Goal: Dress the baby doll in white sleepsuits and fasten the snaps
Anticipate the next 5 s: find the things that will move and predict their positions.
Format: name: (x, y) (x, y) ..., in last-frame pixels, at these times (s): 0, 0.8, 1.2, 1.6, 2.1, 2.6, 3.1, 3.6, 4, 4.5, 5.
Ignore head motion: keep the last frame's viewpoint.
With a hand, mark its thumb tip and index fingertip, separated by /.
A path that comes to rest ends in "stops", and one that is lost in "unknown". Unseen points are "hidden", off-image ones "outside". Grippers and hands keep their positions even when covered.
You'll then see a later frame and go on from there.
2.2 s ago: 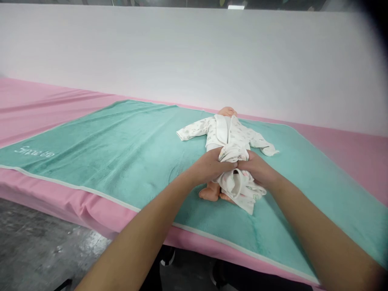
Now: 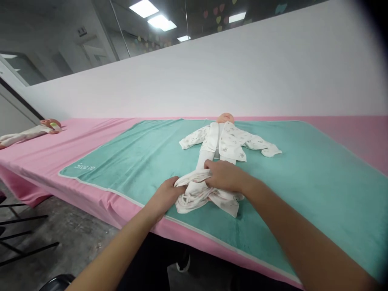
white patterned baby pants: (203, 195) (209, 177) (204, 181) (208, 182) (206, 186) (206, 186) (202, 193) (210, 179) (219, 176) (218, 179) (216, 184)
white long-sleeved baby top: (227, 140) (227, 140) (227, 140) (222, 137) (215, 133) (212, 120) stops
left hand: (191, 189)/(190, 187) (193, 153)/(201, 160) (202, 142)/(203, 148) (205, 146)/(206, 140) (190, 142)/(190, 136) (203, 154)/(204, 153) (195, 178)/(203, 174) (210, 163)/(217, 161) (209, 152)/(208, 156) (209, 158)/(204, 159) (200, 166)/(199, 164)
right hand: (208, 181)/(208, 176) (221, 161)/(214, 160) (218, 154)/(216, 155) (216, 157)/(216, 155) (221, 154)/(217, 147) (214, 162)/(214, 155) (218, 182)/(215, 177) (226, 156)/(219, 152) (234, 151)/(228, 148) (233, 151)/(239, 157) (239, 168)/(237, 166)

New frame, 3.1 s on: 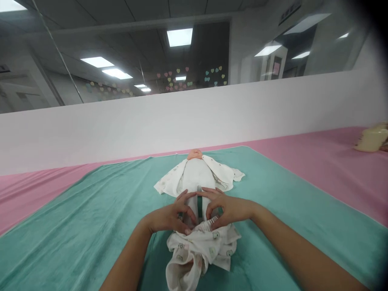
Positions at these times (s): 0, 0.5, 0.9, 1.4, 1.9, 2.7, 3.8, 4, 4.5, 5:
white patterned baby pants: (199, 249) (202, 225) (209, 218) (210, 221) (209, 229) (203, 209) (200, 208) (200, 209) (197, 207) (202, 208)
left hand: (191, 234)/(197, 224) (200, 209)/(206, 203) (195, 195)/(194, 199) (197, 202)/(192, 204) (191, 215)/(188, 213) (185, 181)/(184, 183) (186, 174)/(188, 175) (185, 175)/(189, 176) (187, 178)/(188, 177) (184, 174)/(183, 165)
right hand: (216, 229)/(210, 224) (213, 195)/(205, 192) (217, 187)/(211, 185) (216, 188)/(222, 192) (227, 204)/(224, 202) (206, 179)/(207, 180) (214, 173)/(212, 172) (213, 177)/(212, 178) (212, 172)/(212, 174) (214, 174)/(209, 163)

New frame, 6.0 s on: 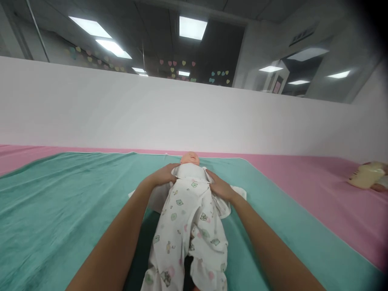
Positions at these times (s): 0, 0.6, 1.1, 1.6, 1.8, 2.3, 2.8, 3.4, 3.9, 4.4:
white patterned baby pants: (189, 226) (189, 221) (187, 230) (187, 229) (186, 229) (187, 232) (187, 232) (190, 246) (191, 244) (186, 268)
left hand: (179, 182)/(185, 168) (176, 168)/(179, 168) unknown
right hand: (205, 184)/(207, 169) (206, 172)/(200, 169) (202, 185)/(201, 170) (205, 180)/(200, 172) (204, 180)/(202, 170) (210, 196)/(204, 170) (206, 183)/(203, 177) (219, 217)/(216, 215) outside outside

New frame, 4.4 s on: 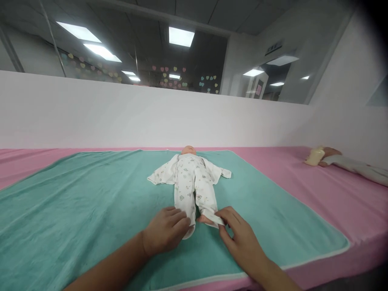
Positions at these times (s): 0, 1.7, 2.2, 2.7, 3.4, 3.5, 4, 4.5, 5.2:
white patterned baby pants: (194, 192) (192, 203) (202, 191) (200, 195) (195, 206) stops
left hand: (190, 226)/(184, 231) (172, 196)/(176, 191) unknown
right hand: (224, 225)/(213, 217) (208, 186)/(204, 181) (206, 184)/(202, 181) (213, 192)/(208, 191) (214, 192)/(213, 195) (216, 187)/(213, 190) (221, 180)/(222, 176) (221, 182)/(223, 177) (198, 162)/(197, 165)

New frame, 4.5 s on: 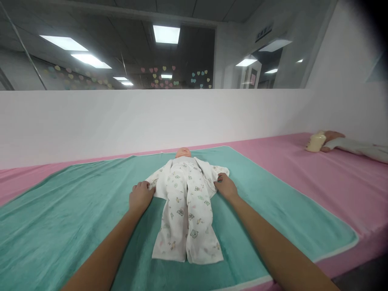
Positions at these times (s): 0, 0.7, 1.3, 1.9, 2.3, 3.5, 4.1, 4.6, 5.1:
white long-sleeved baby top: (185, 168) (176, 168) (179, 170) (186, 170) (180, 169) (184, 169) (189, 171) (188, 170) (183, 167)
left hand: (153, 187)/(151, 188) (156, 185)/(153, 191) (154, 181)/(153, 179) (188, 187)/(193, 190) (184, 194)/(190, 196) (183, 191)/(187, 184) (185, 190)/(188, 195) (187, 169)/(187, 171) (182, 170)/(182, 174)
right hand: (216, 182)/(218, 176) (186, 165)/(186, 168) (190, 182)/(185, 180) (201, 172)/(200, 181) (182, 174)/(185, 171) (190, 182)/(190, 181) (197, 190)/(197, 192) (195, 184)/(192, 180) (183, 174)/(189, 178)

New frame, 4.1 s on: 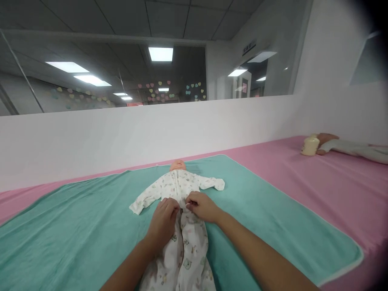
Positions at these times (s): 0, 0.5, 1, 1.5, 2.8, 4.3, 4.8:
left hand: (174, 207)/(178, 213) (177, 184)/(178, 186) (172, 185)/(173, 189) (176, 184)/(177, 185) stops
right hand: (188, 206)/(187, 208) (185, 200)/(182, 196) (174, 189)/(180, 192) (180, 183)/(182, 187) stops

